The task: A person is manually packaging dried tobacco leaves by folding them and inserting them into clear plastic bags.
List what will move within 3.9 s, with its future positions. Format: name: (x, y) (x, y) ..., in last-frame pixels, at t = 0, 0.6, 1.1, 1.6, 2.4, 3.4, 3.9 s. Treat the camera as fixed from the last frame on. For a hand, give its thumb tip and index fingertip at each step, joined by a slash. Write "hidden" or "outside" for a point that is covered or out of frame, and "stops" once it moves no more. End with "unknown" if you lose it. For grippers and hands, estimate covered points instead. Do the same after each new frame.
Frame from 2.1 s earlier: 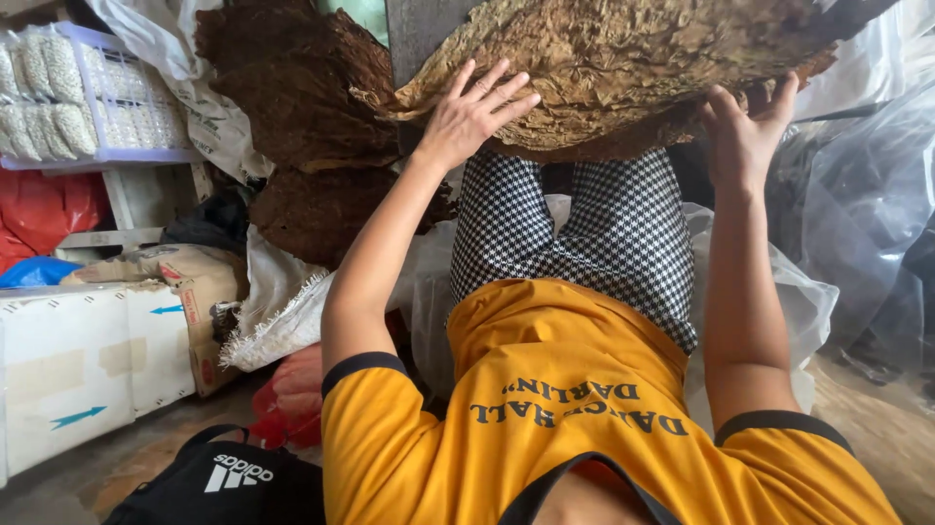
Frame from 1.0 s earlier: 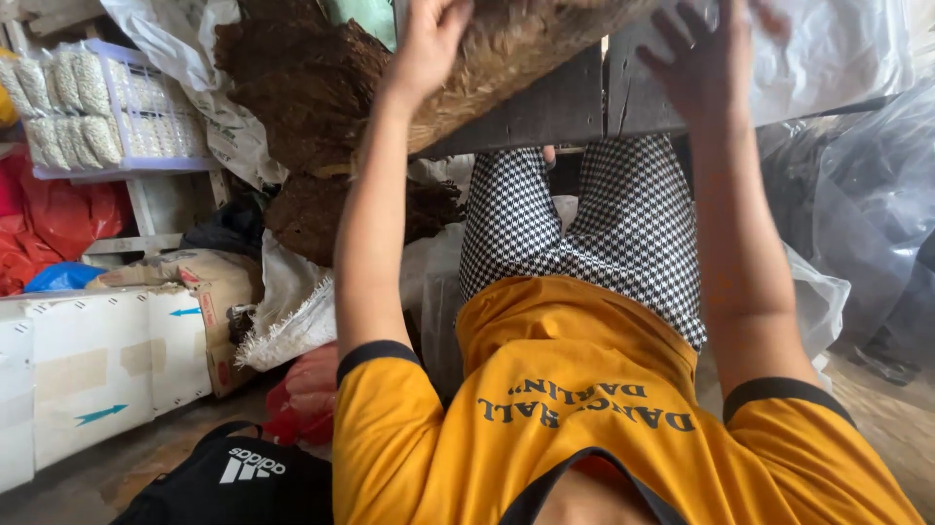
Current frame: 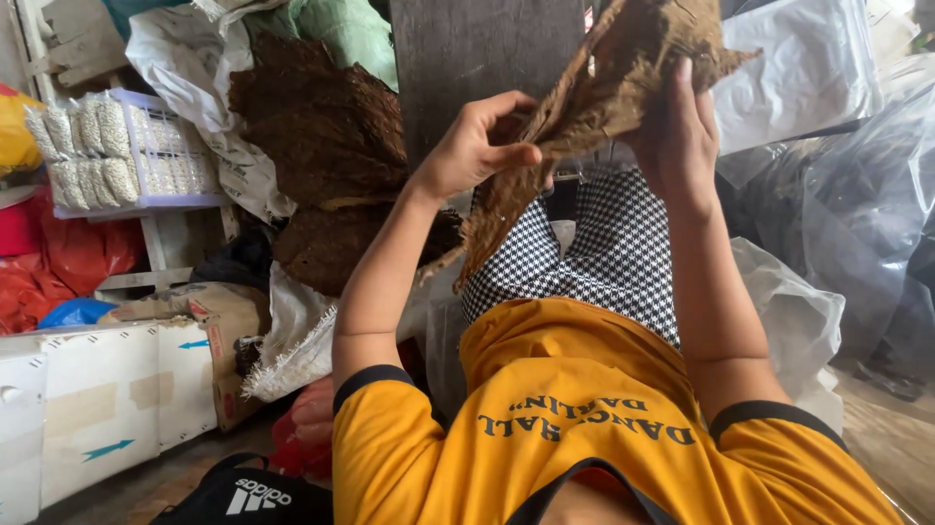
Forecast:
bunch of dried tobacco leaves: (614, 95) (569, 87) (546, 82) (617, 70) outside (647, 67) (581, 80)
left hand: (544, 161)/(559, 123) (323, 26)/outside (435, 31)/outside (528, 108)/(513, 57) (557, 35)/(548, 62) (552, 126)/(542, 77) (541, 180)/(589, 179)
right hand: (686, 73)/(661, 65) outside/(643, 8) outside/(602, 3) (689, 66)/outside outside (799, 36)/(756, 34) (716, 33)/(683, 52)

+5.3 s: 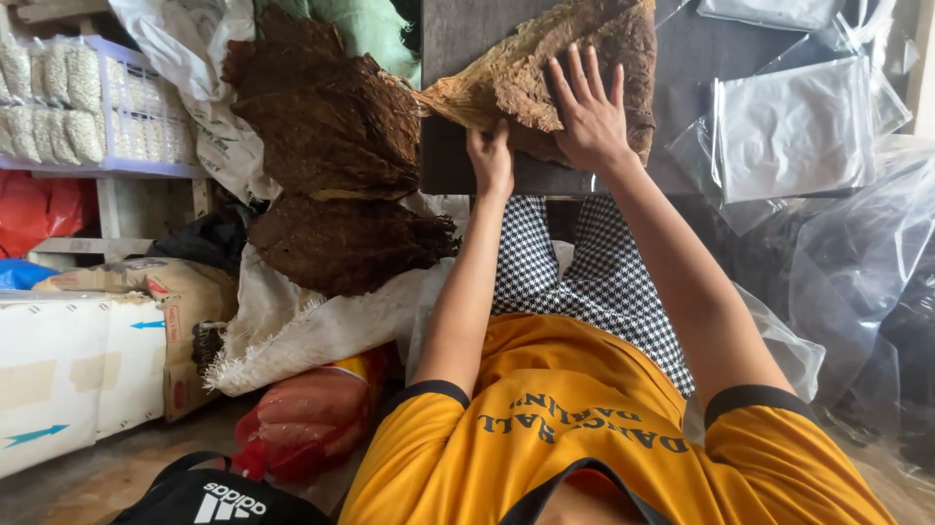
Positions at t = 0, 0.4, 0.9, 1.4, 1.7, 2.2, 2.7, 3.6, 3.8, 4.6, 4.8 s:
bunch of dried tobacco leaves: (562, 80) (563, 75) (600, 53) (587, 57) (608, 91) (590, 80) (588, 87) (593, 111) (590, 107) (566, 100) (552, 90)
left hand: (506, 124)/(497, 108) (505, 131)/(502, 128) (571, 106)/(577, 51) (577, 111)/(585, 65) (581, 130)/(606, 98) (563, 125)/(600, 74) (586, 143)/(621, 107) (539, 165)/(565, 141) (547, 156)/(575, 155) (540, 166)/(561, 143) (546, 146)/(557, 133)
right hand: (562, 126)/(555, 59) (532, 136)/(552, 61) (546, 120)/(566, 63) (541, 129)/(557, 95) (543, 159)/(559, 138) (617, 126)/(617, 115) (624, 87)/(607, 68) (616, 101)/(604, 93) (622, 106)/(599, 92) (638, 60)/(581, 90) (614, 60)/(574, 90)

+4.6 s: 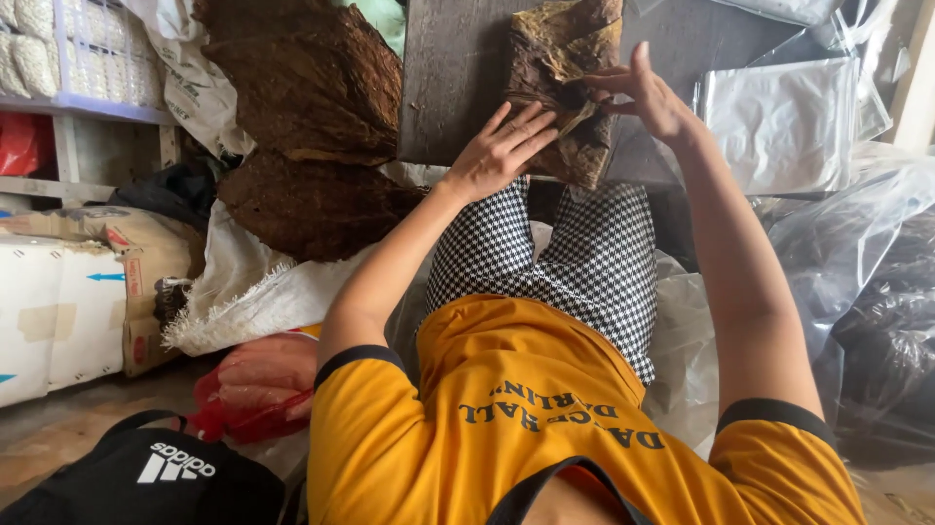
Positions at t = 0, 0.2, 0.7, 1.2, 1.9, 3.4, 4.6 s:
bunch of dried tobacco leaves: (567, 85) (553, 71) (550, 63) (559, 61) (571, 54) (494, 83) (490, 86)
left hand: (532, 152)/(556, 129) (541, 131)/(553, 118) (515, 48)/(500, 23) (545, 125)/(552, 100) (548, 46)/(530, 45) (502, 127)/(498, 82) (614, 91)/(622, 82)
right hand: (647, 50)/(583, 76) (622, 46)/(576, 75) (590, 72)/(595, 93) (560, 136)/(576, 78) (589, 39)/(626, 54) (517, 56)/(523, 24) (644, 166)/(661, 143)

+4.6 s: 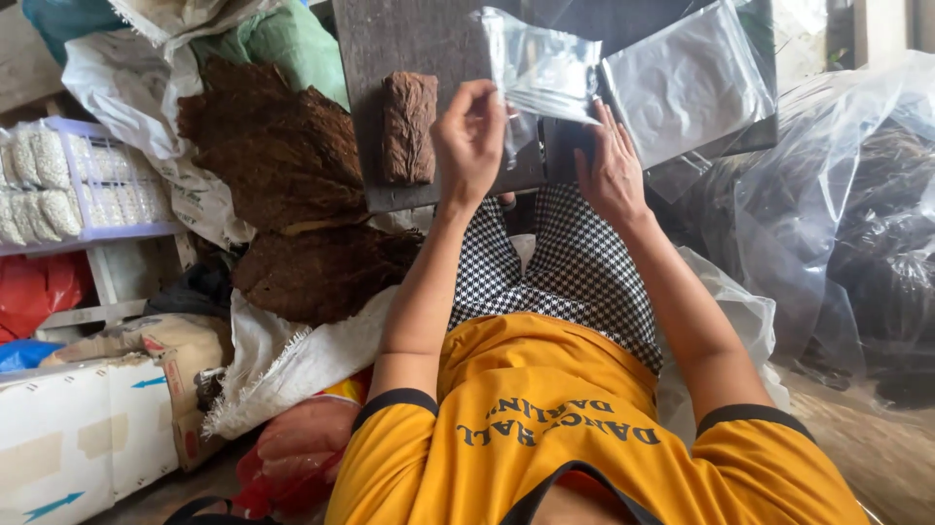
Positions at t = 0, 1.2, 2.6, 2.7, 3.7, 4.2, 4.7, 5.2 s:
clear plastic bag: (541, 73) (456, 189) (503, 238) (503, 239) (498, 266) (504, 259) (499, 244) (504, 254)
left hand: (504, 101)/(508, 90) (433, 149)/(418, 108) (523, 179)/(526, 180) (536, 194)/(520, 171) (543, 235)/(531, 229) (535, 206)/(532, 209) (542, 201)/(537, 204) (541, 193)/(537, 202)
right hand: (580, 154)/(587, 128) (526, 171)/(518, 161) (544, 178)/(547, 178) (554, 183)/(554, 185) (539, 211)/(551, 223) (541, 219)/(548, 232) (543, 205)/(550, 214) (542, 213)/(548, 214)

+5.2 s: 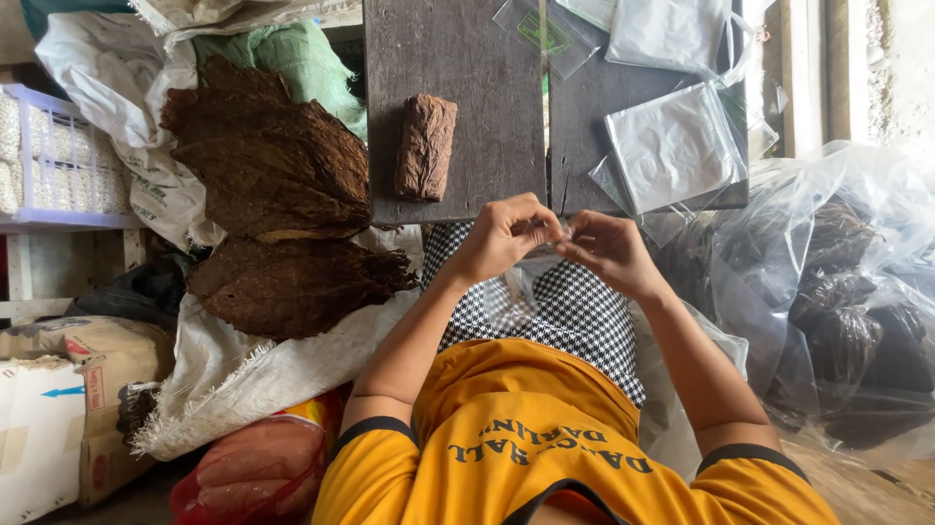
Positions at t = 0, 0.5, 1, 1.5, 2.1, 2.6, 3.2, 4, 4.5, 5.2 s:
bunch of dried tobacco leaves: (425, 147) (425, 147) (425, 147) (425, 147) (425, 147) (425, 147) (425, 147) (463, 218) (434, 224) (494, 238)
clear plastic bag: (519, 284) (570, 208) (549, 250) (562, 212) (571, 209) (601, 205) (566, 126) (562, 163) (562, 163) (546, 149)
left hand: (562, 230)/(556, 238) (568, 230)/(564, 235) (565, 253)/(557, 220) (504, 232)/(517, 217) (572, 243)/(620, 214) (621, 305)/(674, 314) (512, 53)/(512, 53) (462, 243)/(429, 216) (419, 235)/(430, 237) (494, 259)/(497, 250)
right hand: (559, 250)/(563, 251) (555, 228)/(572, 243) (577, 232)/(584, 233) (570, 253)/(556, 242) (571, 248)/(568, 222) (620, 140)/(608, 108) (614, 184)/(597, 160) (469, 235)/(466, 237) (578, 253)/(574, 243) (555, 222)/(539, 177)

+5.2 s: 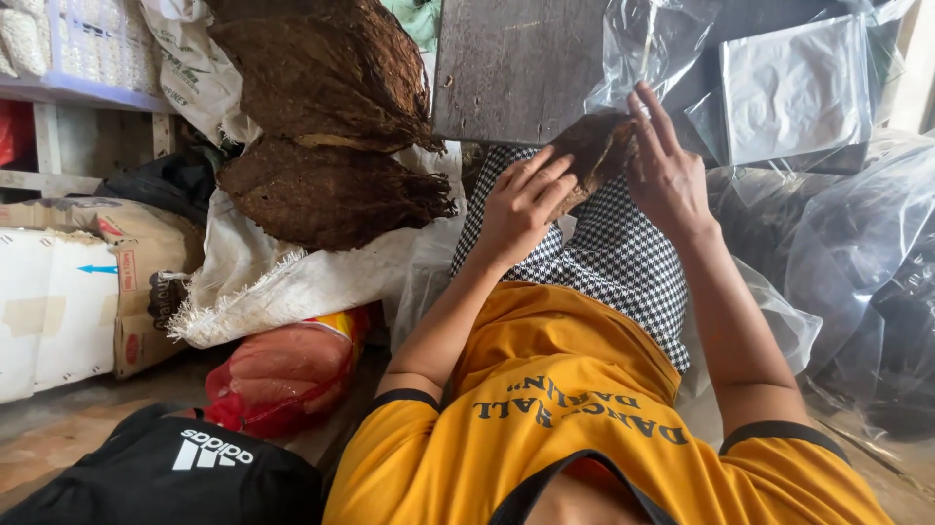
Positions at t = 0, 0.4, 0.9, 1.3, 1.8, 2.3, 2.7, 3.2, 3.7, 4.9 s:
bunch of dried tobacco leaves: (584, 157) (572, 163) (586, 117) (584, 72) (839, 110) outside hidden hidden hidden hidden
clear plastic bag: (647, 66) (637, 64) (594, 78) (566, 116) (746, 139) (649, 33) hidden hidden hidden hidden
clear plastic bag: hidden hidden hidden hidden hidden hidden hidden (794, 75) (794, 75) (658, 119)
left hand: (565, 189)/(572, 178) (559, 165)/(556, 146) (567, 161)/(571, 142) (553, 111)/(567, 96) (568, 170)/(567, 161) (634, 56)/(622, 54) outside (669, 72)/(686, 64) (735, 180)/(751, 141) (621, 122)/(647, 106)
right hand: (640, 155)/(638, 96) (611, 175)/(586, 118) (600, 188)/(555, 139) (564, 258)/(546, 228) (727, 137)/(738, 124) (638, 100)/(637, 93) (592, 96)/(601, 102) (729, 109)/(729, 102) (814, 124)/(816, 125) (663, 156)/(673, 63)

